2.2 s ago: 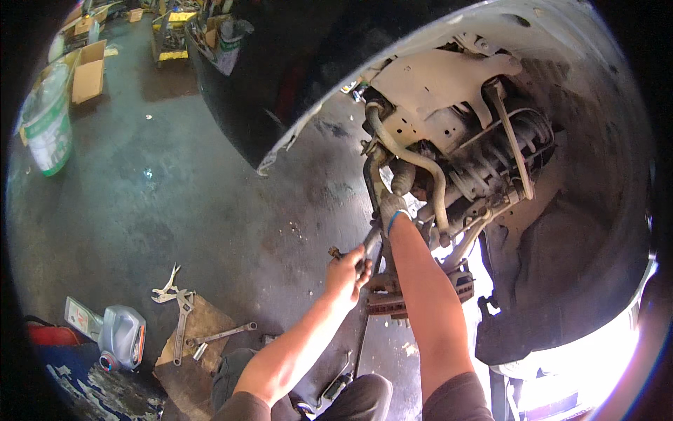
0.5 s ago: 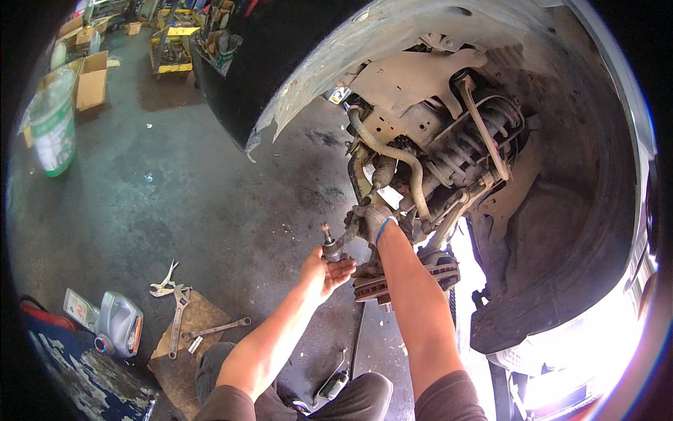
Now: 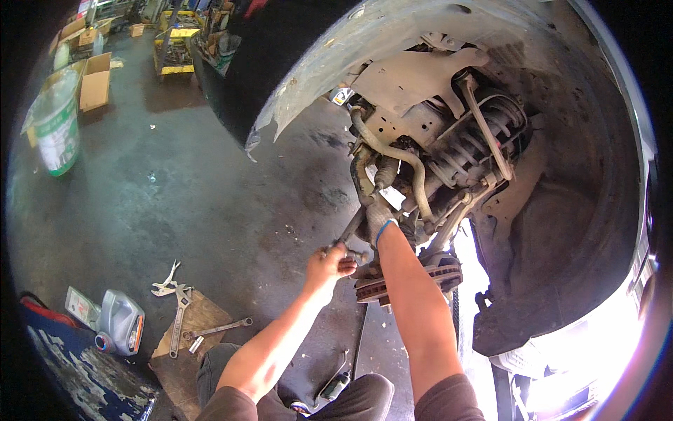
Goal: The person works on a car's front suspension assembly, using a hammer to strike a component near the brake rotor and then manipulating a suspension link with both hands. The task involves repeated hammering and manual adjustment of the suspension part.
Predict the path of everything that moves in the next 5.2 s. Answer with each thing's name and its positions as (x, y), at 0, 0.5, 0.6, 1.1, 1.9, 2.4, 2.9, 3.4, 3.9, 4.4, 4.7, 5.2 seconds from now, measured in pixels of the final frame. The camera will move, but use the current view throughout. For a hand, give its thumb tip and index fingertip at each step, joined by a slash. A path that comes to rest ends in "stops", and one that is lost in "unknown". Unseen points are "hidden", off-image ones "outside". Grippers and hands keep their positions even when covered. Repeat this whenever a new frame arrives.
metal tie rod with ball joint end: (352, 226) (349, 227) (348, 228) (346, 225) (347, 232) (383, 228) (383, 228) (383, 228) (383, 228) (383, 228) (383, 228) (354, 234)
rusty brake rotor and hub assembly: (423, 281) (423, 281) (423, 281) (423, 281) (423, 281) (429, 282) (411, 277) (404, 276) (398, 275) (398, 276) (402, 281) (398, 282)
left hand: (338, 246)/(343, 250) (336, 267)/(332, 240) (345, 263)/(338, 240) (325, 250)/(310, 238) (322, 246)/(317, 247) (401, 261)/(386, 250) (365, 224)/(370, 235) (360, 228)/(368, 239) (353, 229)/(363, 239) (359, 238)/(367, 245) (373, 258)/(373, 259) (343, 228)/(329, 223)
right hand: (360, 200)/(362, 202) (352, 206)/(355, 213) (354, 205)/(358, 210) (351, 204)/(353, 208) (488, 266)/(485, 263) (451, 256)/(438, 248) (451, 289)/(438, 282) (444, 290)/(437, 284) (442, 281)/(431, 274) (447, 286)/(436, 281) (444, 276)/(439, 271) (470, 259)/(462, 257)

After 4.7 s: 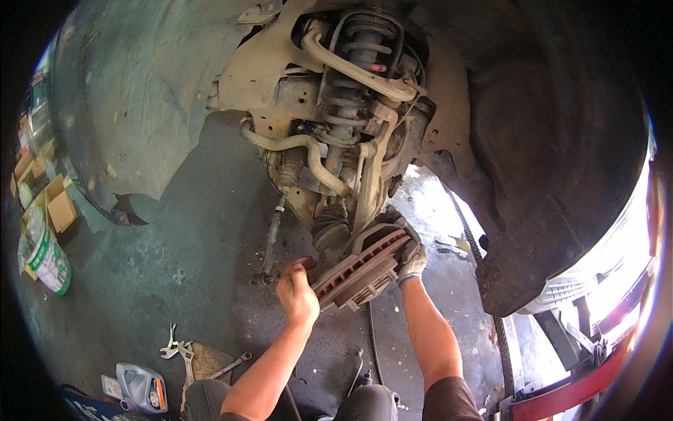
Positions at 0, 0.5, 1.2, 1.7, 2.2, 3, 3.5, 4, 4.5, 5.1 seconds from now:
metal tie rod with ball joint end: (271, 240) (270, 245) (270, 242) (272, 244) (274, 239) (266, 246) (273, 239) (265, 244) (262, 238) (256, 242)
rusty brake rotor and hub assembly: (360, 269) (357, 272) (353, 280) (351, 280) (351, 281) (349, 273) stops
left hand: (296, 263)/(306, 261) (270, 242)/(258, 241) (287, 228)/(283, 233) (287, 225)/(284, 226) (275, 213)/(287, 223) (282, 212)/(274, 221) (273, 208)/(277, 221) (275, 211)/(278, 223) (274, 212)/(283, 223) (289, 227)/(283, 229)
right hand: (421, 240)/(411, 238) (429, 213)/(422, 213) (397, 204)/(394, 207) (398, 202)/(394, 207) (399, 201)/(396, 206) (416, 210)/(407, 187) (280, 323)/(266, 328) (265, 275)/(251, 269) (278, 291)/(255, 289) (258, 294)/(271, 286)

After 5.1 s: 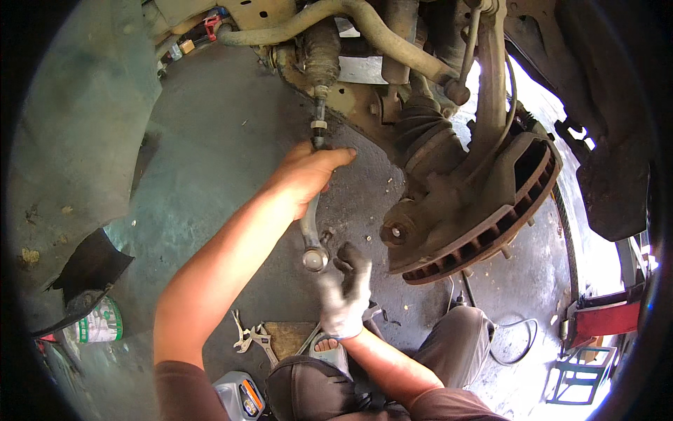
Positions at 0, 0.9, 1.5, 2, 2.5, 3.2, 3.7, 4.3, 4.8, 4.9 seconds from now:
metal tie rod with ball joint end: (310, 202) (326, 193) (321, 194) (337, 195) (328, 195) (323, 201) (324, 203) (333, 200) (320, 206) (324, 205)
left hand: (349, 151)/(339, 156) (346, 130)/(334, 147) (357, 139)/(342, 147) (349, 135)/(350, 146) (342, 130)/(329, 147) (345, 135)/(338, 150) (359, 147)/(349, 152) (354, 149)/(347, 154) (351, 140)/(342, 152) (355, 148)/(347, 155)
right hand: (333, 267)/(346, 246) (334, 260)/(315, 252) (345, 255)/(346, 239) (324, 256)/(324, 243) (360, 242)/(324, 237) (359, 246)/(327, 242) (316, 257)/(343, 233) (312, 261)/(322, 238) (348, 246)/(318, 251) (326, 254)/(323, 248)

